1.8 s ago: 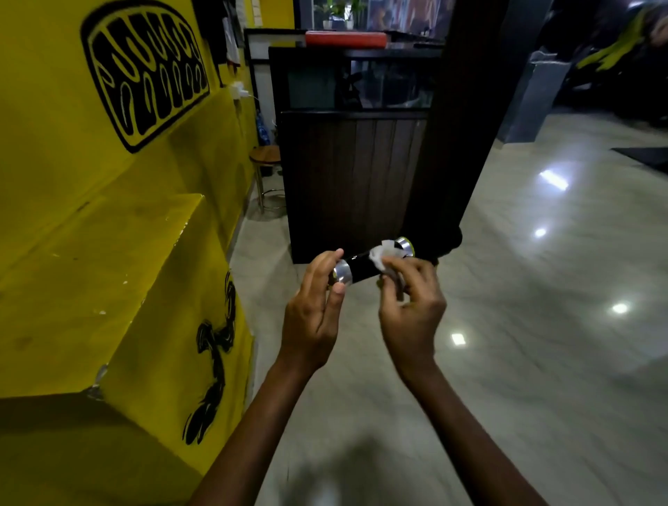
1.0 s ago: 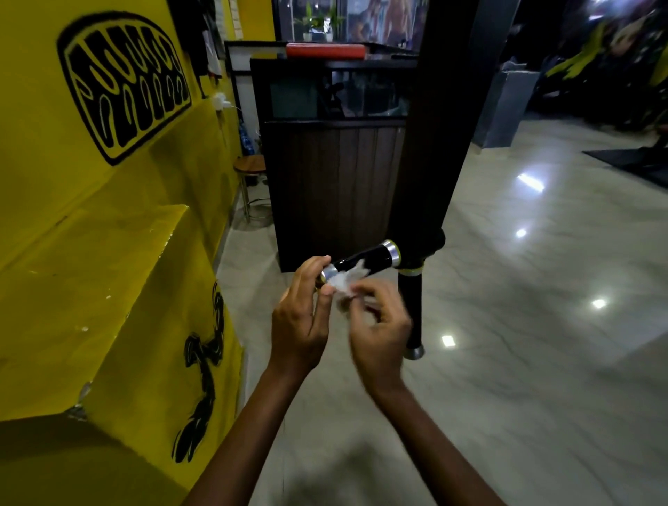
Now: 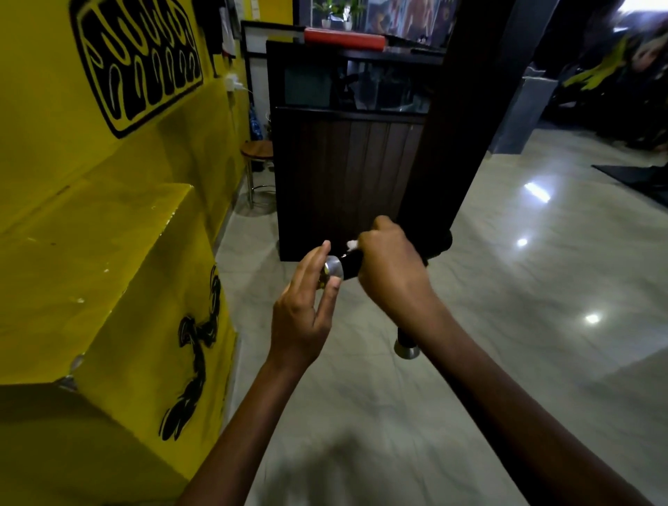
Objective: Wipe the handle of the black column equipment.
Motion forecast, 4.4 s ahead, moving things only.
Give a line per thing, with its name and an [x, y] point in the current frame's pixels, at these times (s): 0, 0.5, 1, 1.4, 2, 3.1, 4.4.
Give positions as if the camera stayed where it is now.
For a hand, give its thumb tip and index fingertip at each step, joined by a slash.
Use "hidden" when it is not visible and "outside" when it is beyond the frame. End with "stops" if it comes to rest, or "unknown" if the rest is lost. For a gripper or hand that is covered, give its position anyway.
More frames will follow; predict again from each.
crumpled white wipe: [353, 245] [365, 236] [381, 243] [385, 291] [336, 312] [386, 220] [373, 238]
left hand: [336, 274]/[326, 237] [336, 276]/[329, 243] [337, 275]/[330, 247] [336, 271]/[341, 242] [333, 265]/[342, 247] [347, 278]/[338, 249] [343, 278]/[333, 238]
right hand: [358, 252]/[351, 241] [379, 252]/[365, 239] [401, 269]/[397, 246] [388, 286]/[380, 278] [326, 298]/[321, 281] [412, 266]/[403, 226] [378, 263]/[373, 235]

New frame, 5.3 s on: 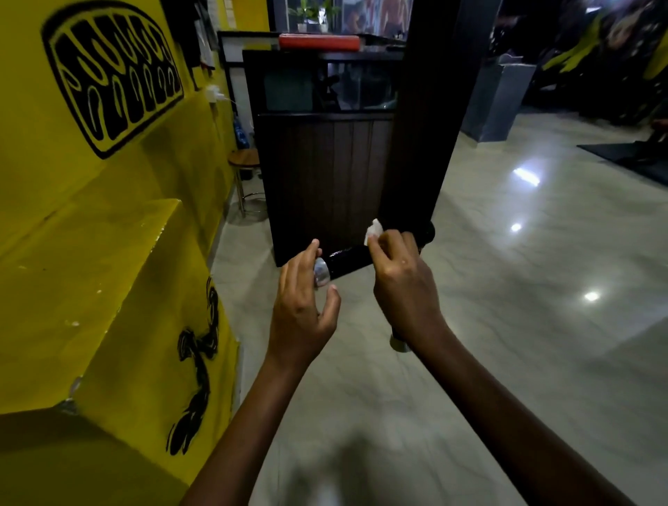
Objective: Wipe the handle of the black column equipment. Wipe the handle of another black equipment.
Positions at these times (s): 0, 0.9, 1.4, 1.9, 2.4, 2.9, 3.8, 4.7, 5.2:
crumpled white wipe: [373, 231] [437, 335] [536, 389] outside outside outside hidden hidden hidden
left hand: [332, 282]/[313, 241] [375, 391]/[363, 348] [495, 407]/[484, 381] [612, 432]/[603, 414] outside outside unknown
right hand: [386, 261]/[379, 233] [436, 331]/[436, 333] [536, 392]/[536, 394] outside outside outside unknown

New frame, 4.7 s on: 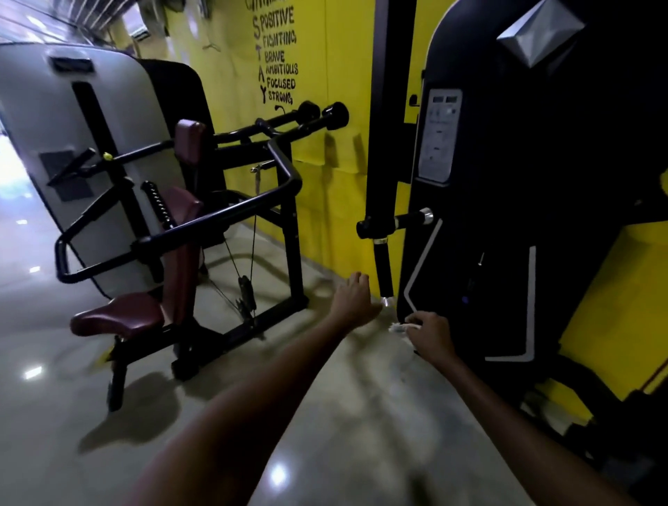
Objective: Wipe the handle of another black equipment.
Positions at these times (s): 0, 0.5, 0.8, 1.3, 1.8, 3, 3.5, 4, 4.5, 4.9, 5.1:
crumpled white wipe: [402, 329] [431, 214] [418, 210] [420, 208] [413, 206] [415, 207] [418, 211] [411, 212] [403, 218] stops
left hand: [381, 302]/[364, 275] [390, 255]/[364, 220] [388, 243]/[363, 220] [389, 232]/[361, 216] [392, 234]/[364, 209] [385, 240]/[364, 210] [386, 239]/[365, 208] stops
right hand: [409, 331]/[406, 328] [440, 213]/[436, 212] [421, 211]/[419, 209] [426, 214]/[421, 211] [421, 207]/[412, 203] [423, 219]/[413, 209] [425, 217]/[414, 210] [414, 214]/[405, 214] [407, 212]/[403, 214] [410, 223]/[399, 222] [411, 217]/[407, 215]

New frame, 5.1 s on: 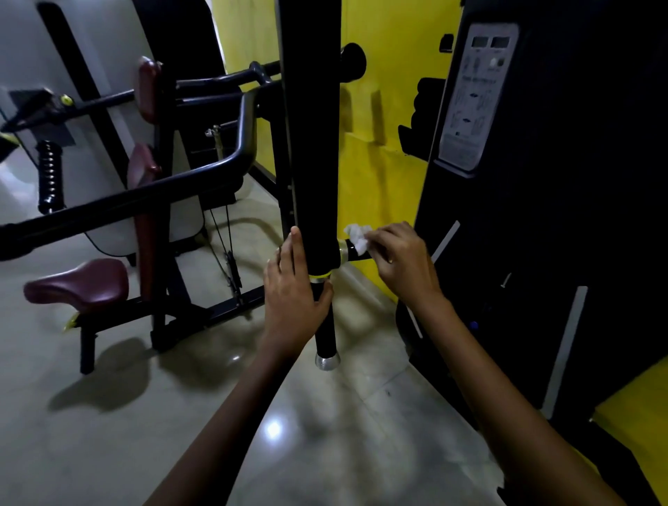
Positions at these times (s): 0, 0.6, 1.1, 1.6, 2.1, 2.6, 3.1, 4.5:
crumpled white wipe: [359, 237] [369, 241] [382, 244] [407, 264] [382, 264] [357, 271] [356, 235] [313, 288]
left hand: [331, 277]/[293, 225] [327, 276]/[287, 229] [323, 282]/[304, 229] [319, 287]/[306, 232] [317, 288]/[305, 232] [317, 288]/[306, 231] [315, 286]/[303, 231] [289, 261]/[291, 237]
right hand: [372, 245]/[366, 240] [374, 248]/[368, 238] [379, 258]/[377, 249] [402, 267]/[409, 264] [382, 263]/[384, 260] [352, 277]/[355, 272] [367, 245]/[354, 229] [311, 295]/[314, 287]

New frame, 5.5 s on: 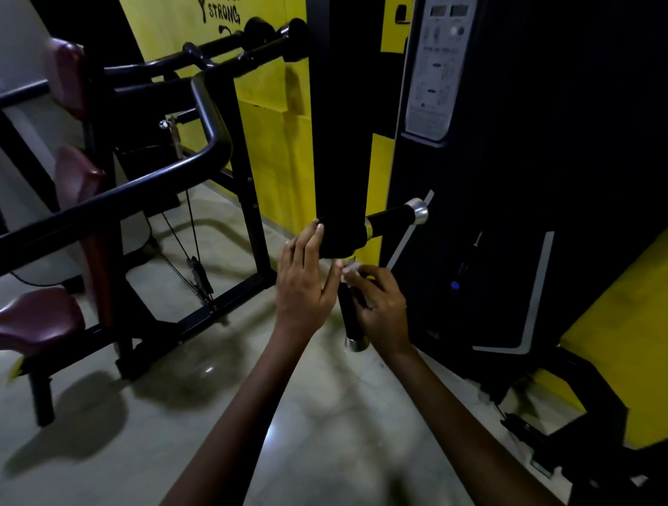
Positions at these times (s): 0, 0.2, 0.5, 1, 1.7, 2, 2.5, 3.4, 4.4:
crumpled white wipe: [350, 271] [354, 303] [350, 269] [342, 269] [353, 302] [359, 276] [360, 283] [353, 285] [371, 345]
left hand: [337, 258]/[319, 224] [337, 258]/[319, 224] [337, 256]/[319, 225] [320, 256]/[320, 222] [324, 254]/[321, 224] stops
right hand: [350, 284]/[349, 270] [358, 314]/[355, 301] [351, 284]/[348, 269] [346, 283]/[340, 269] [360, 313]/[354, 294] [365, 286]/[360, 280] [365, 293]/[360, 286] [358, 300]/[354, 283] [378, 350]/[368, 338]

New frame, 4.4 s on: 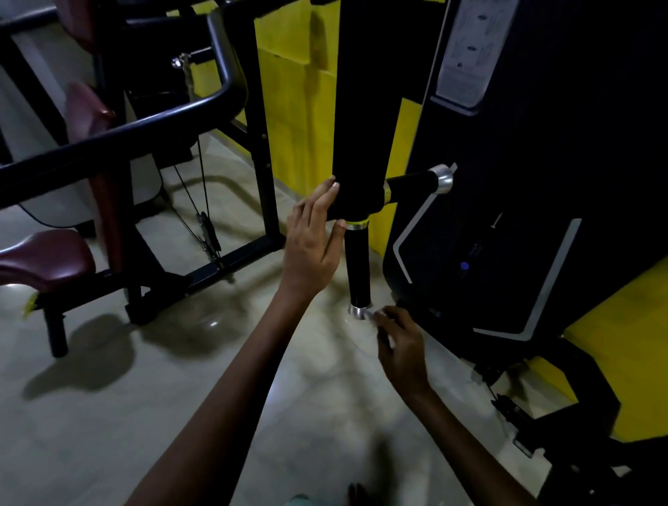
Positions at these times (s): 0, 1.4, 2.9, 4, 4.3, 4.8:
crumpled white wipe: [375, 315] [371, 299] [367, 297] [362, 268] [354, 234] [366, 227]
right hand: [381, 320]/[373, 307] [368, 309]/[367, 288] [365, 298]/[369, 284] [365, 274]/[367, 265] [352, 254]/[351, 244] [367, 233]/[372, 216]

